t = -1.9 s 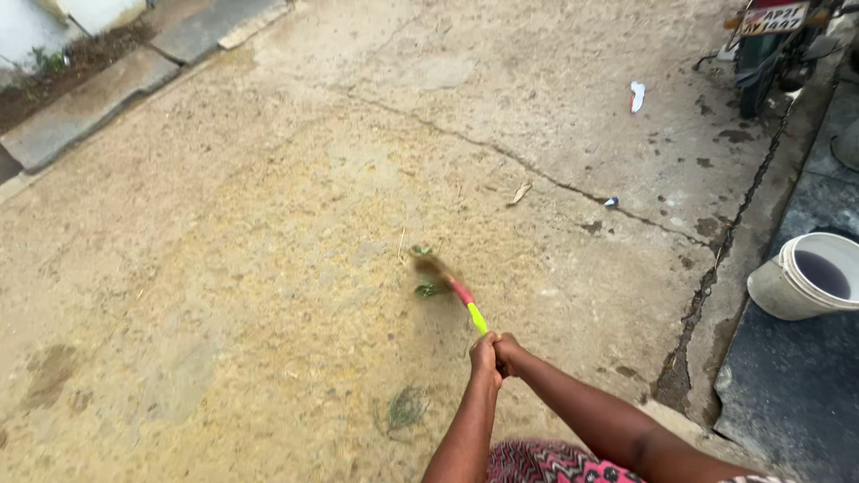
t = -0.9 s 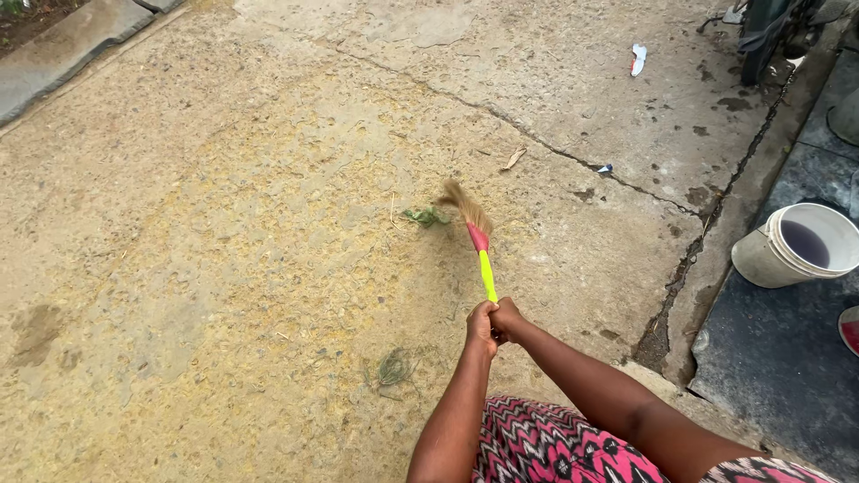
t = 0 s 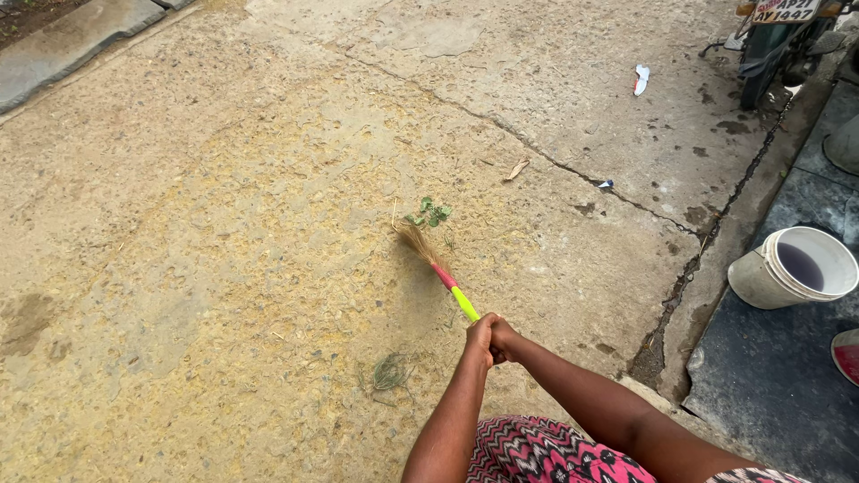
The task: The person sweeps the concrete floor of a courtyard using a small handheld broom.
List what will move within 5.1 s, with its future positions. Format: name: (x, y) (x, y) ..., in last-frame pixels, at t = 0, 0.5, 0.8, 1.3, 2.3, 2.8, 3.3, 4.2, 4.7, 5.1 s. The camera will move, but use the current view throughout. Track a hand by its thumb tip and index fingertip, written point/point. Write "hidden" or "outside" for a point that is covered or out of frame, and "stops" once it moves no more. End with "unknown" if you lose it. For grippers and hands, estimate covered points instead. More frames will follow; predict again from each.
grass broom with pink and neon green handle: (444, 276) (462, 305) (496, 247) (346, 345) (356, 269) (352, 307) (390, 261) (433, 251) (432, 297) (433, 302)
left hand: (496, 317)/(496, 326) (533, 307)/(533, 315) (515, 304)/(513, 304) (455, 311)/(454, 320) (411, 301)/(415, 299) (381, 300)/(381, 300) (393, 319)/(400, 329) (419, 311)/(426, 322) (425, 319)/(428, 330) (425, 323)/(429, 330)
right hand: (481, 321)/(476, 326) (499, 322)/(490, 324) (499, 306)/(501, 312) (437, 325)/(438, 339) (407, 305)/(411, 314) (370, 302)/(366, 314) (392, 323)/(388, 331) (423, 315)/(423, 323) (424, 321)/(423, 327) (425, 325)/(423, 330)

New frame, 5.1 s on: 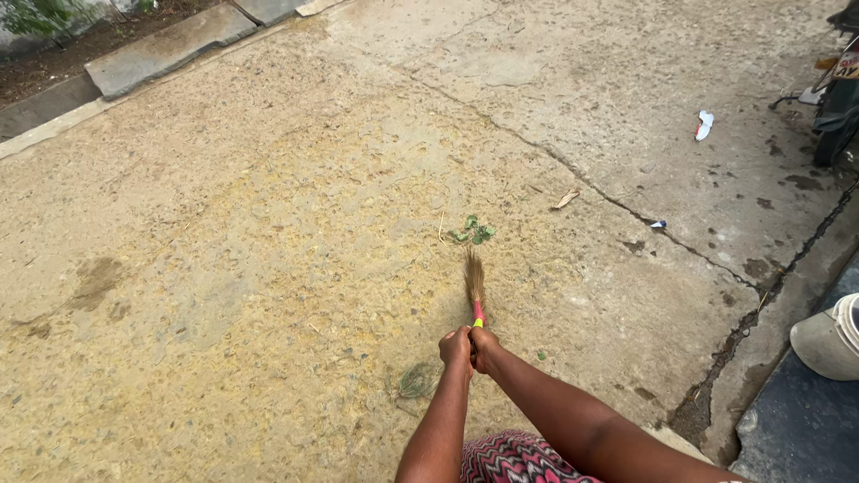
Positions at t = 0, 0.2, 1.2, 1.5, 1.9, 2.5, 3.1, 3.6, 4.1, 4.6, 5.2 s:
grass broom with pink and neon green handle: (478, 309) (479, 305) (480, 305) (481, 303) (482, 300) (479, 302) (484, 303) (424, 280) (465, 274) (344, 317) (427, 242)
left hand: (467, 327)/(470, 335) (471, 322)/(473, 330) (472, 323)/(476, 328) (473, 318)/(475, 328) (474, 314)/(477, 321) (477, 313)/(479, 318) (490, 316)/(492, 322) (469, 321)/(471, 325) (481, 316)/(480, 325) (434, 315)/(409, 333) (470, 261)/(466, 269)
right hand: (467, 330)/(465, 334) (470, 326)/(470, 330) (471, 326)/(468, 330) (472, 322)/(470, 326) (473, 317)/(471, 322) (470, 314)/(472, 322) (478, 314)/(481, 329) (463, 326)/(460, 336) (480, 318)/(479, 324) (420, 329)/(417, 335) (457, 264)/(448, 272)

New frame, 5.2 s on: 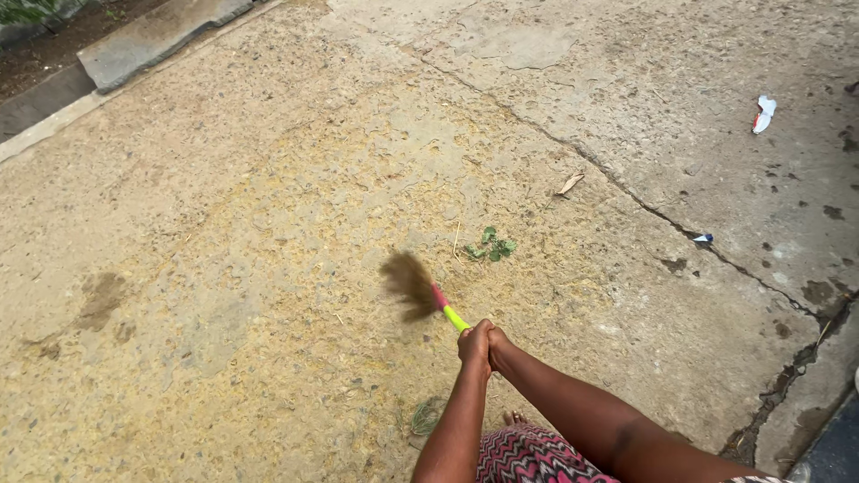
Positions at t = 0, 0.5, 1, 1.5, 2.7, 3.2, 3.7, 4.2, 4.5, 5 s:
grass broom with pink and neon green handle: (439, 297) (386, 264) (403, 241) (359, 213) (523, 164) (560, 215) (386, 386) (413, 300) (380, 388) (408, 257)
left hand: (489, 324)/(485, 331) (432, 298)/(428, 311) (442, 257)/(441, 267) (397, 235)/(394, 249) (499, 200)/(495, 215) (498, 249)/(501, 241) (412, 356)/(405, 359) (384, 335)/(387, 330) (343, 376)/(347, 373) (400, 306)/(401, 297)
right hand: (473, 323)/(463, 333) (422, 299)/(417, 307) (439, 280)/(441, 285) (376, 239)/(372, 242) (508, 195)/(496, 199) (508, 240)/(501, 236) (421, 299)/(423, 292) (354, 270)/(363, 264) (347, 336)/(357, 327) (326, 220)/(348, 211)

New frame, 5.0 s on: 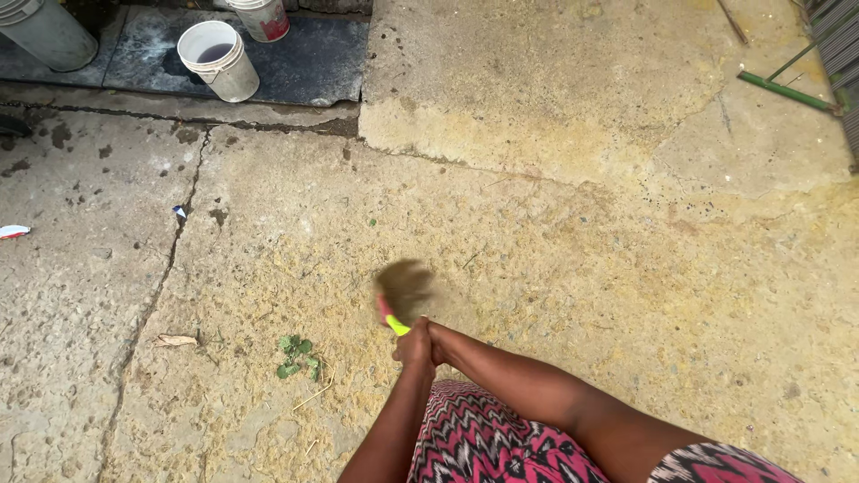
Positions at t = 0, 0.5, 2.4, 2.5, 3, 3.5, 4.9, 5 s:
grass broom with pink and neon green handle: (387, 309) (471, 248) (424, 182) (377, 193) (341, 132) (223, 218) (157, 141) (155, 164)
left hand: (426, 317)/(418, 334) (445, 287)/(452, 297) (435, 194)/(437, 213) (411, 199)/(417, 217) (368, 172)/(377, 185) (273, 214)/(283, 224) (188, 151)/(198, 157) (183, 158)/(195, 166)
right hand: (426, 329)/(398, 336) (426, 290)/(419, 298) (436, 220)/(438, 213) (394, 201)/(388, 209) (363, 183)/(357, 196) (265, 230)/(263, 247) (190, 169)/(195, 181) (181, 178)/(186, 187)

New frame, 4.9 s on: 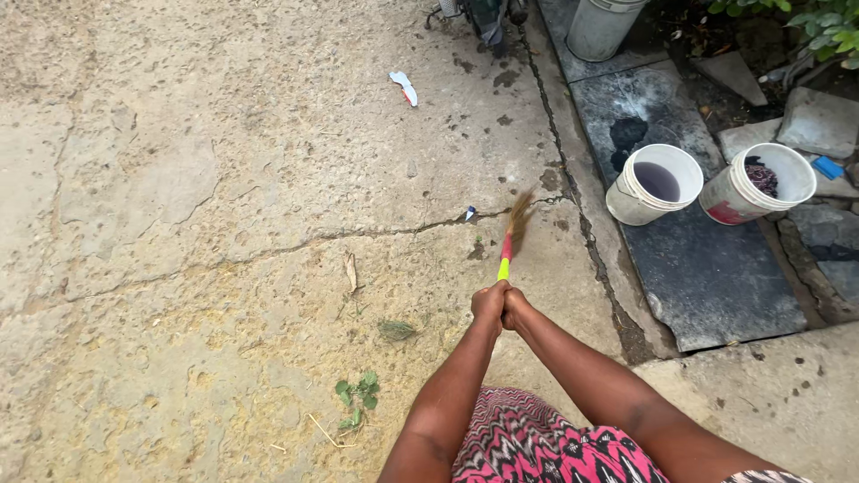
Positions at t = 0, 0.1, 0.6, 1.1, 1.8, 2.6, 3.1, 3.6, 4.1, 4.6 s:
grass broom with pink and neon green handle: (507, 247) (482, 255) (436, 207) (424, 204) (394, 298) (548, 434) (409, 225) (496, 313) (397, 197) (497, 309)
left hand: (508, 284)/(506, 293) (498, 281)/(495, 292) (462, 260)/(456, 266) (463, 222)/(461, 232) (468, 300)/(469, 308) (520, 370)/(526, 362) (456, 205)/(458, 208) (472, 241)/(477, 245) (458, 198)/(460, 197) (475, 250)/(485, 248)
right hand: (491, 286)/(479, 295) (476, 284)/(469, 292) (447, 265)/(440, 269) (441, 229)/(436, 237) (455, 317)/(457, 331) (531, 377)/(547, 373) (457, 217)/(462, 225) (483, 252)/(495, 252) (459, 208)/(462, 219) (491, 262)/(503, 256)

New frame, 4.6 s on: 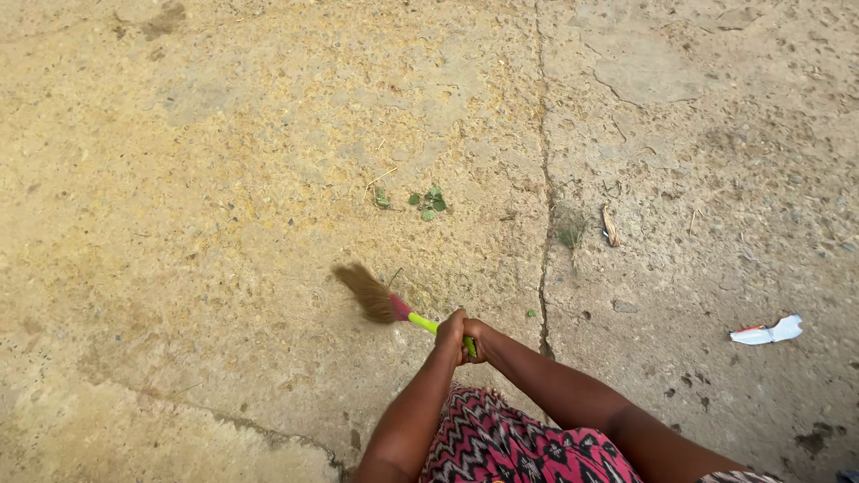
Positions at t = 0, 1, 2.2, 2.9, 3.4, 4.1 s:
grass broom with pink and neon green handle: (399, 309) (373, 232) (485, 246) (392, 281) (450, 159) (459, 143)
left hand: (467, 309)/(469, 324) (432, 255)/(423, 259) (547, 306)/(534, 303) (484, 239)/(480, 248) (490, 217)/(481, 211) (502, 186)/(496, 195)
right hand: (449, 322)/(450, 335) (417, 256)/(411, 266) (522, 290)/(513, 299) (464, 253)/(465, 263) (459, 230)/(463, 238) (469, 218)/(475, 215)

